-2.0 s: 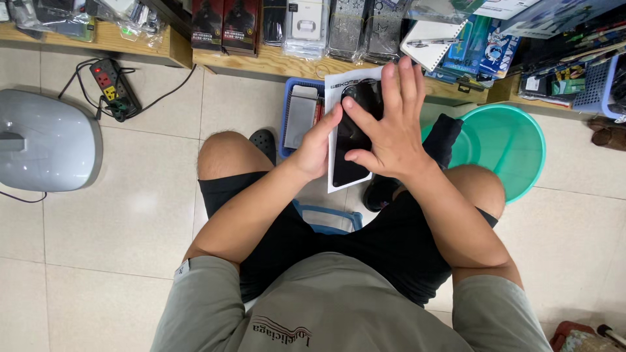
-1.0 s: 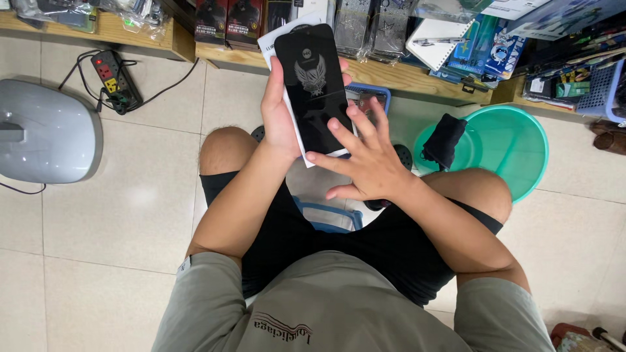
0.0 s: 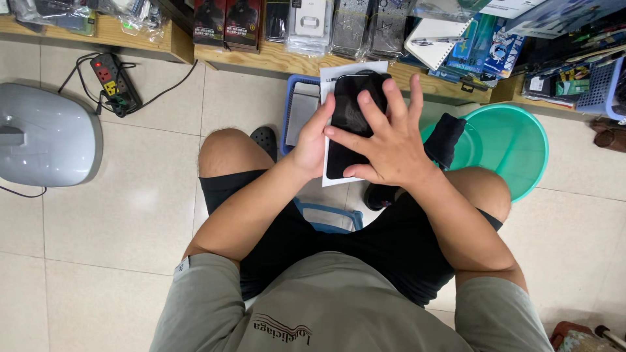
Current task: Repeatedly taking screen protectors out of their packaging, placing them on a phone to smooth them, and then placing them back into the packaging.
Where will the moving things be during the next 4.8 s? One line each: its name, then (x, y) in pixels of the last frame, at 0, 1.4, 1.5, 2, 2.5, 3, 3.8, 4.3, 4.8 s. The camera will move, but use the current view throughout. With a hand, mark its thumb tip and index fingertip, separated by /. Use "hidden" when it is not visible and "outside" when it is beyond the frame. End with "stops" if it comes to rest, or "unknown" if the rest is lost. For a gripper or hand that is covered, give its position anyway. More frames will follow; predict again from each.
black screen protector with eagle print: (352, 123) (358, 122) (358, 122) (359, 121) (377, 115) (409, 124) (399, 119) (401, 117) (393, 119)
white paper sleeve: (329, 125) (330, 125) (330, 125) (332, 125) (356, 115) (344, 118) stops
left hand: (331, 95)/(376, 93) (336, 102)/(381, 103) (334, 100)/(382, 100) (338, 100)/(386, 101) (361, 113)/(372, 83) (342, 91)/(355, 83) (341, 91)/(354, 85) (340, 90)/(355, 88) (343, 89)/(365, 82)
right hand: (346, 182)/(327, 132) (381, 133)/(393, 67) (385, 134)/(396, 67) (394, 123)/(407, 58) (393, 92)/(396, 60) (455, 75)/(409, 54) (443, 88)/(401, 59) (445, 84)/(402, 54) (433, 74)/(395, 53)

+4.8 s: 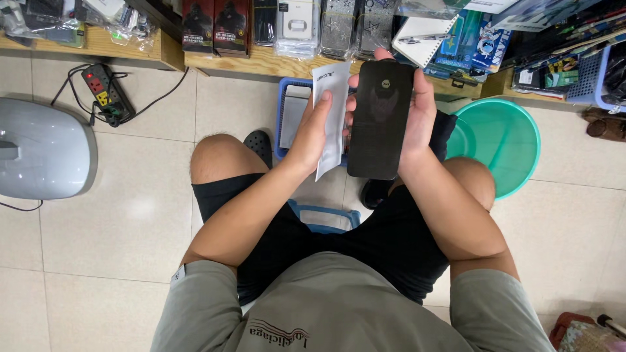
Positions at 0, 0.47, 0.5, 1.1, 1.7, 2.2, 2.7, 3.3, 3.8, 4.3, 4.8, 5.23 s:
black screen protector with eagle print: (379, 119) (394, 109) (396, 109) (386, 110) (360, 106) (339, 103) (335, 103) (339, 104) (351, 101) (396, 95) (440, 79) (442, 68)
white paper sleeve: (332, 120) (332, 120) (332, 120) (333, 117) (304, 71) (280, 66) (272, 67) (283, 66) (292, 66) (338, 101) (346, 99) (349, 101)
left hand: (328, 92)/(350, 84) (329, 94)/(341, 86) (329, 94)/(341, 86) (328, 93)/(339, 78) (294, 77)/(328, 72) (260, 73)/(315, 63) (253, 76)/(303, 55) (262, 72)/(311, 60) (274, 72)/(321, 71) (327, 89)/(336, 88) (339, 101)/(335, 105) (335, 102)/(341, 97)
right hand: (416, 73)/(378, 54) (426, 68)/(385, 58) (427, 68)/(385, 58) (442, 75)/(404, 46) (397, 143)/(424, 89) (373, 141)/(409, 65) (366, 139)/(403, 71) (369, 141)/(410, 72) (377, 141)/(409, 68) (443, 73)/(435, 40) (497, 55)/(470, 28) (515, 47)/(483, 38)

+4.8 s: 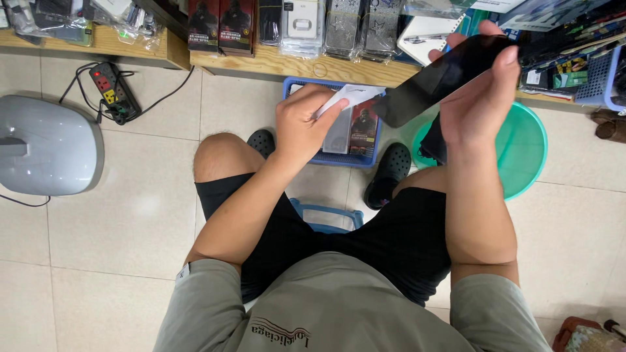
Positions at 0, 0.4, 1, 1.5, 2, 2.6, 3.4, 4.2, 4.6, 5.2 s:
black screen protector with eagle print: (445, 78) (447, 67) (425, 77) (399, 92) (392, 85) hidden hidden hidden hidden hidden
white paper sleeve: (350, 98) (354, 100) (363, 109) (371, 113) (368, 130) (354, 131) (328, 115) (300, 127) (302, 121) (302, 129)
left hand: (343, 100)/(339, 104) (339, 101)/(345, 96) (355, 109)/(358, 106) (368, 121)/(366, 110) (361, 115)/(346, 133) (344, 97)/(332, 123) (308, 70)/(313, 83) (262, 66)/(264, 59) (281, 73)/(285, 66) (290, 73)/(292, 67)
right hand: (504, 54)/(476, 27) (523, 46)/(490, 37) (485, 48)/(483, 38) (444, 51)/(465, 42) (426, 61)/(424, 50) (378, 91)/(369, 91) (338, 112)/(334, 106) (313, 129)/(314, 127) (311, 120)/(312, 119) (321, 136)/(337, 127)

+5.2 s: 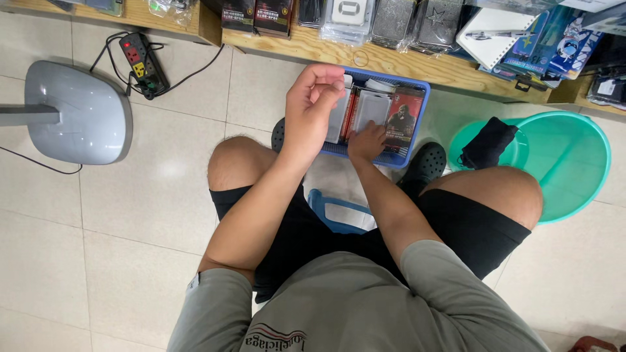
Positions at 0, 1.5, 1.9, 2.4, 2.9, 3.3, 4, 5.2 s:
white paper sleeve: (371, 113) (376, 112) (377, 112) (377, 113) (369, 123) (381, 68) (364, 113) (360, 113)
left hand: (339, 84)/(342, 76) (369, 109)/(370, 99) (370, 109)/(371, 99) (372, 110)/(372, 100) (371, 107)/(373, 97) (349, 75)/(342, 48) (355, 95)/(408, 93) (310, 95)/(408, 118)
right hand: (353, 131)/(371, 123) (369, 125)/(380, 112) (369, 121)/(383, 111) (374, 121)/(381, 114) (361, 125)/(367, 125) (386, 89)/(385, 77) (359, 165)/(363, 160) (369, 160)/(363, 166)

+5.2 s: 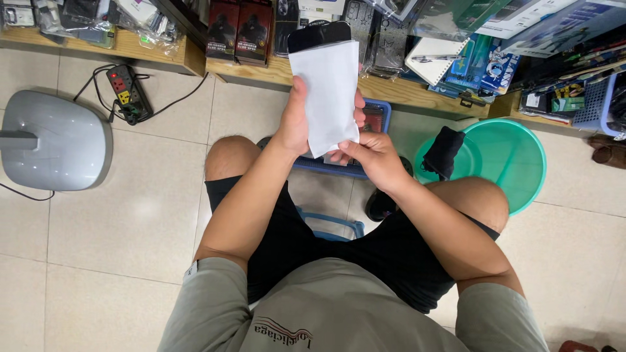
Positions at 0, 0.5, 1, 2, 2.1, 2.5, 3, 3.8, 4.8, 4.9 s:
white paper sleeve: (328, 98) (324, 106) (357, 144) (361, 143) (361, 143) (361, 144) (363, 144) (369, 166) (368, 163) (356, 167)
black screen protector with eagle print: (319, 36) (318, 42) (376, 94) (382, 84) (383, 83) (384, 87) (389, 80) (400, 98) (429, 104) (403, 118)
left hand: (285, 71)/(365, 95) (295, 84)/(354, 99) (356, 127)/(383, 139) (360, 137)/(391, 132) (360, 137)/(391, 131) (362, 141)/(390, 133) (366, 147)/(393, 135) (366, 157)/(386, 141) (368, 150)/(399, 147) (363, 136)/(387, 140)
right hand: (339, 144)/(335, 152) (356, 144)/(352, 137) (393, 112)/(401, 110) (403, 105)/(409, 91) (402, 103)/(413, 83) (404, 102)/(418, 71) (406, 101)/(428, 66) (445, 87)/(401, 55) (520, 65)/(463, 38) (476, 70)/(420, 57)

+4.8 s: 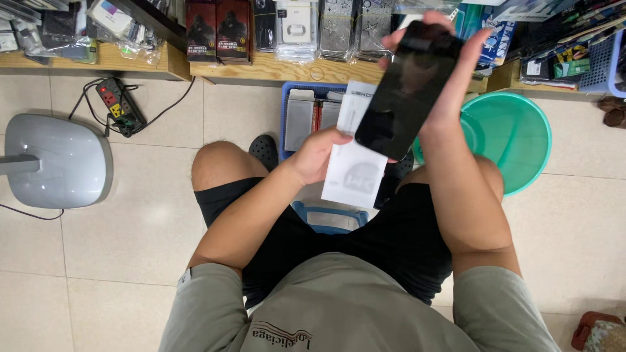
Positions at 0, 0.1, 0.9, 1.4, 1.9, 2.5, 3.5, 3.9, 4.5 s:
white paper sleeve: (354, 156) (342, 162) (345, 188) (309, 91) (298, 87) (251, 65) (296, 87) (260, 97) (290, 81)
black screen protector with eagle print: (408, 90) (382, 108) (348, 129) (335, 118) (328, 113) (288, 91) (324, 106) (284, 86) (319, 105)
left hand: (352, 143)/(386, 136) (346, 130)/(371, 131) (318, 103)/(377, 115) (306, 101)/(361, 101) (296, 97)/(350, 96) (250, 76)/(320, 70) (297, 89)/(338, 76) (248, 71)/(302, 52) (285, 83)/(341, 83)
right hand: (499, 38)/(437, 15) (452, 49)/(393, 41) (389, 69)/(340, 75) (378, 121)/(368, 62) (353, 140)/(336, 81) (318, 188)/(295, 151) (324, 164)/(310, 109) (310, 187)/(288, 147) (319, 180)/(295, 142)

